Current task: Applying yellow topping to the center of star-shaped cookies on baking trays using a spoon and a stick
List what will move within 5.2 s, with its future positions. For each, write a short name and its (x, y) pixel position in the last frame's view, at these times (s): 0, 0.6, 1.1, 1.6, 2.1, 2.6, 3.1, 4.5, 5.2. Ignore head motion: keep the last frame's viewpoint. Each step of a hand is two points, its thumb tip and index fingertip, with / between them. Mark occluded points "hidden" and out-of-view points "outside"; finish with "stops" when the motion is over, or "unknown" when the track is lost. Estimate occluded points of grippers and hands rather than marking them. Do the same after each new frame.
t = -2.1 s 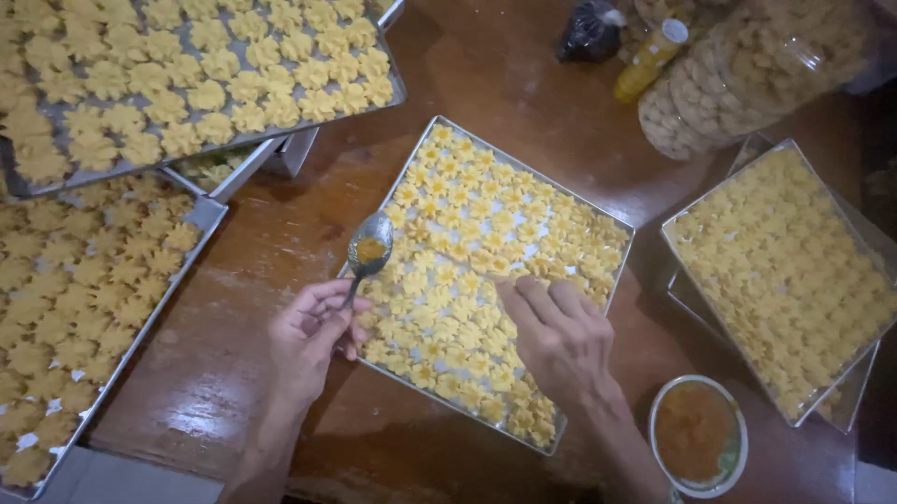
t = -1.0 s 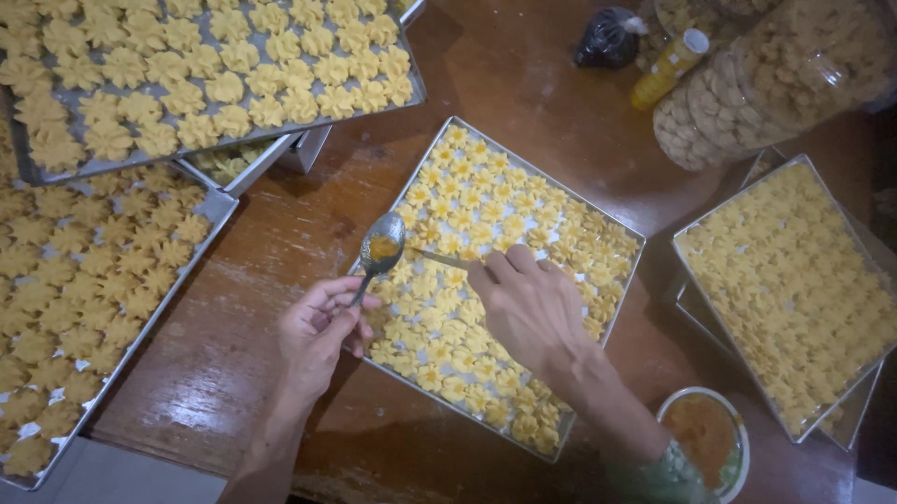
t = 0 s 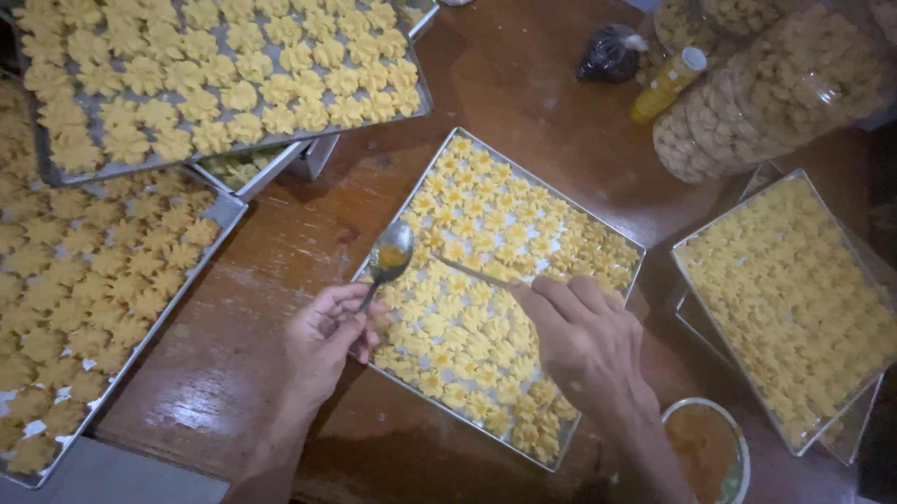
metal spoon with yellow topping: (384, 270) (395, 277) (396, 276) (397, 283) (400, 284) (406, 290) (398, 281) (362, 270) (364, 270)
thin metal knife: (488, 279) (476, 280) (473, 278) (475, 276) (478, 275) (476, 295) (495, 296) (445, 265) (433, 264)
left hand: (364, 312)/(367, 291) (371, 317)/(379, 295) (371, 319)/(381, 294) (370, 323)/(381, 303) (372, 324)/(383, 303) (385, 335)/(393, 314) (376, 325)/(386, 306) (339, 318)/(345, 289) (343, 319)/(350, 289)
right hand: (533, 292)/(515, 285) (546, 290)/(507, 289) (533, 290)/(502, 290) (539, 284)/(504, 282) (542, 285)/(504, 280) (515, 328)/(500, 304) (529, 312)/(527, 312) (493, 292)/(468, 279) (477, 285)/(462, 284)

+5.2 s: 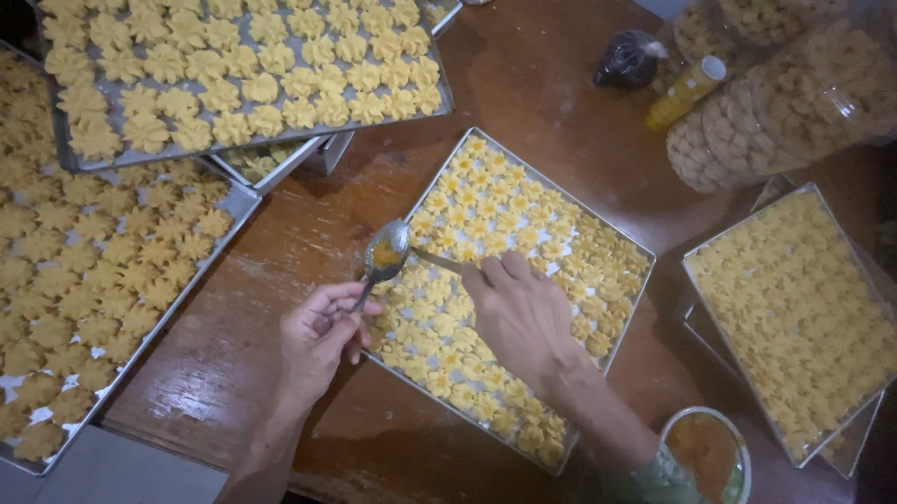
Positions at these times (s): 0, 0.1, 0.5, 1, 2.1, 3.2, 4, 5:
metal spoon with yellow topping: (378, 267) (379, 268) (379, 268) (410, 275) (475, 300) (470, 301) (471, 314) (457, 302)
thin metal knife: (448, 265) (449, 265) (458, 273) (558, 288) (571, 335) (578, 324) (584, 319) (589, 331)
left hand: (356, 316)/(363, 287) (355, 315)/(364, 287) (356, 315)/(365, 287) (387, 317)/(392, 294) (444, 335)/(460, 312) (439, 337)/(454, 316) (434, 352)/(450, 329) (432, 337)/(442, 316)
right hand: (492, 287)/(476, 285) (492, 287)/(480, 285) (500, 298)/(482, 289) (594, 327)/(591, 294) (625, 352)/(602, 343) (618, 350)/(606, 340) (620, 342)/(604, 332) (619, 369)/(611, 343)

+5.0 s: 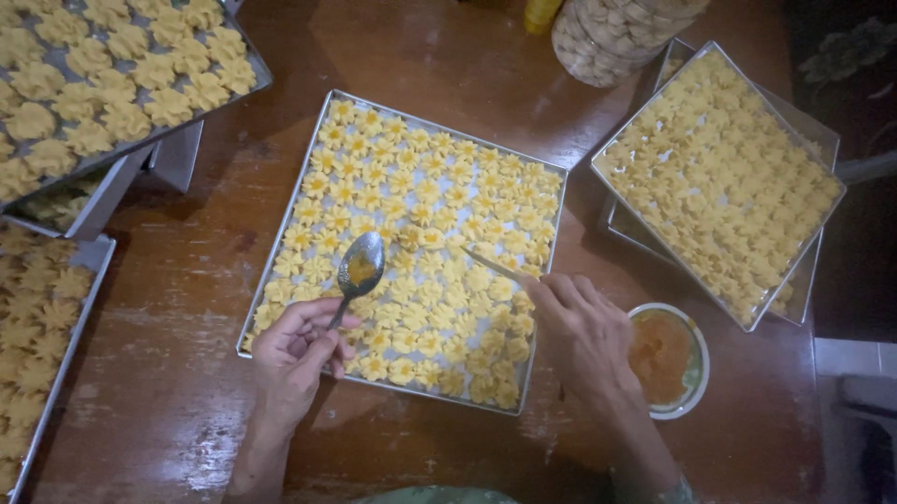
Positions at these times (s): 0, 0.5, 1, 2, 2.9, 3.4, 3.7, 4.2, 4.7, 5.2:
thin metal knife: (502, 270) (502, 269) (504, 276) (503, 275) (501, 274) (501, 271) (502, 269) (436, 294) (431, 291) (429, 287)
right hand: (542, 299)/(524, 277) (540, 299)/(523, 277) (544, 291)/(522, 284) (541, 292)/(530, 286) (542, 293)/(522, 285) (538, 290)/(523, 278) (539, 300)/(524, 274) (494, 300)/(467, 299) (487, 293)/(462, 297) (487, 293)/(461, 292)

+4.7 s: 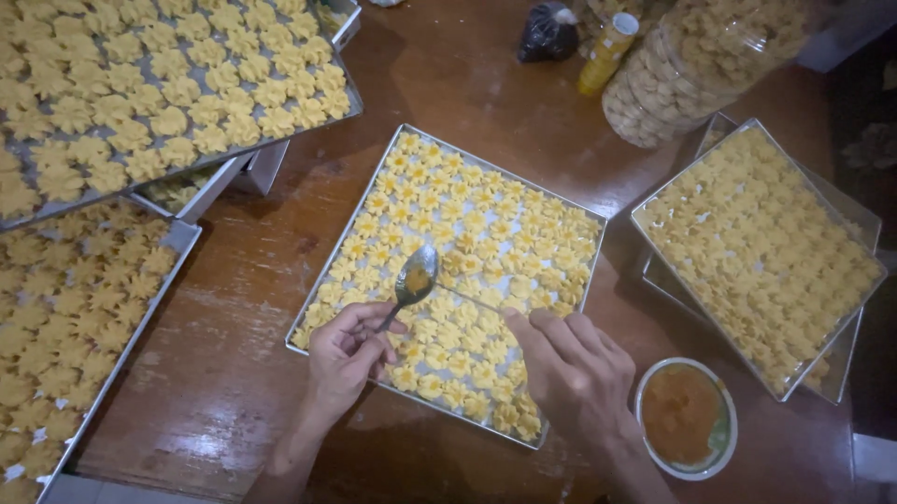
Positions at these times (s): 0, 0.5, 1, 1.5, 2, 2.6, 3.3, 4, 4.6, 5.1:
metal spoon with yellow topping: (408, 291) (409, 293) (411, 295) (410, 305) (363, 280) (366, 282) (373, 282) (372, 282) (371, 282) (384, 272)
thin metal knife: (482, 304) (481, 300) (486, 296) (503, 294) (475, 313) (457, 316) (467, 310) (459, 316) (461, 323) (480, 293)
left hand: (385, 333)/(395, 311) (383, 336)/(395, 311) (384, 337)/(396, 312) (383, 345)/(393, 321) (350, 322)/(353, 301) (347, 327)/(352, 298) (356, 325)/(360, 304) (355, 325)/(360, 301) (354, 326)/(360, 302) (365, 316)/(371, 295)
right hand: (534, 313)/(510, 313) (533, 313)/(510, 309) (526, 308)/(512, 306) (538, 303)/(525, 304) (522, 327)/(502, 313) (500, 335)/(482, 323) (522, 325)/(493, 313) (512, 327)/(483, 313) (517, 336)/(485, 316) (514, 299)/(512, 301)

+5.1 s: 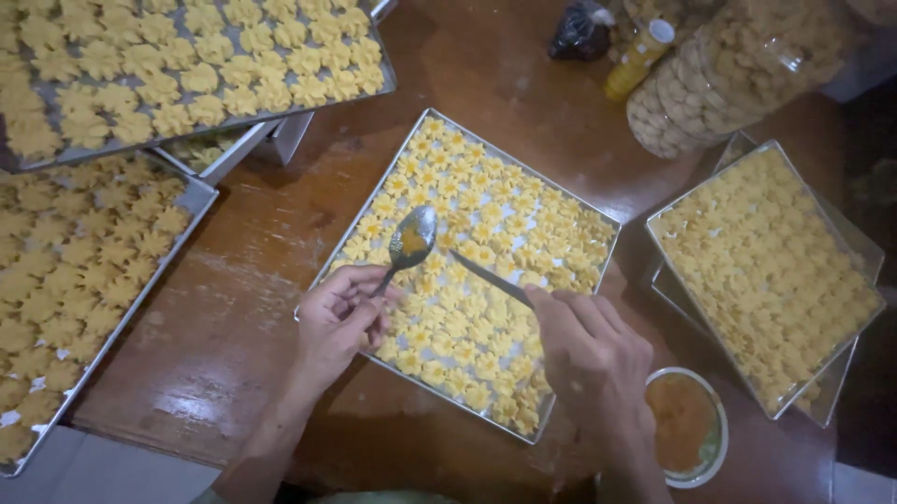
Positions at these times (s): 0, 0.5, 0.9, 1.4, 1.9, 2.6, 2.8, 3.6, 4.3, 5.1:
metal spoon with yellow topping: (404, 255) (411, 259) (412, 262) (413, 263) (417, 267) (420, 269) (424, 270) (427, 274) (415, 272) (406, 265)
left hand: (381, 297)/(389, 276) (390, 299)/(397, 279) (390, 304)/(399, 282) (391, 305)/(400, 285) (395, 307)/(404, 286) (393, 309)/(405, 287) (396, 308)/(407, 287) (394, 312)/(409, 291) (392, 323)/(402, 295) (384, 312)/(391, 287)
right hand: (537, 293)/(535, 295) (527, 293)/(523, 301) (528, 289)/(517, 292) (533, 291)/(521, 290) (529, 295)/(520, 294) (531, 291)/(521, 294) (542, 292)/(523, 292) (539, 288)/(525, 289) (519, 312)/(512, 292) (539, 299)/(521, 301)

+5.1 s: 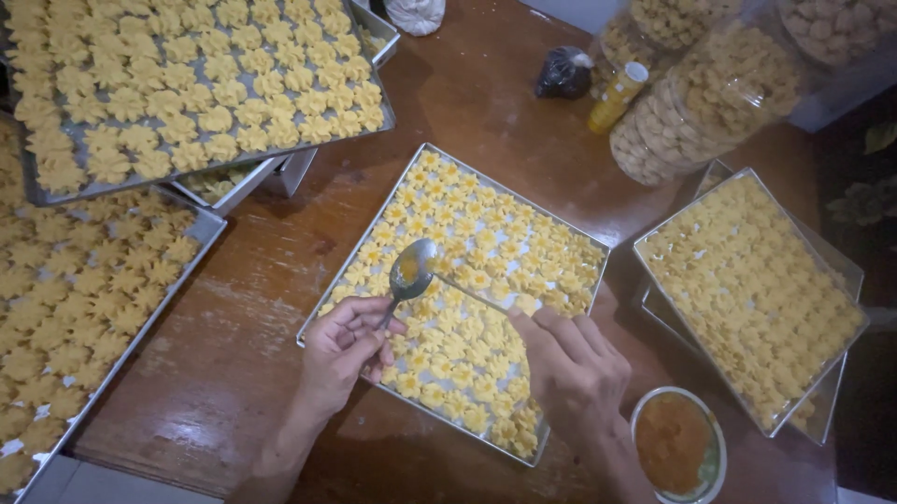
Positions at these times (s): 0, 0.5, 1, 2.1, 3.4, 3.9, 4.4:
metal spoon with yellow topping: (404, 287) (403, 291) (400, 293) (337, 284) (338, 283) (336, 281) (359, 290)
thin metal knife: (488, 302) (488, 298) (484, 293) (405, 292) (398, 287) (419, 276) (422, 301)
left hand: (383, 332)/(390, 308) (380, 335)/(390, 309) (377, 336)/(386, 313) (322, 331)/(325, 302) (321, 330)/(325, 301) (319, 330)/(322, 300) (343, 333)/(347, 311)
right hand: (530, 313)/(513, 316) (521, 309)/(511, 310) (525, 303)/(509, 304) (448, 317)/(430, 305) (438, 308)/(419, 295) (459, 300)/(441, 283) (464, 300)/(453, 312)

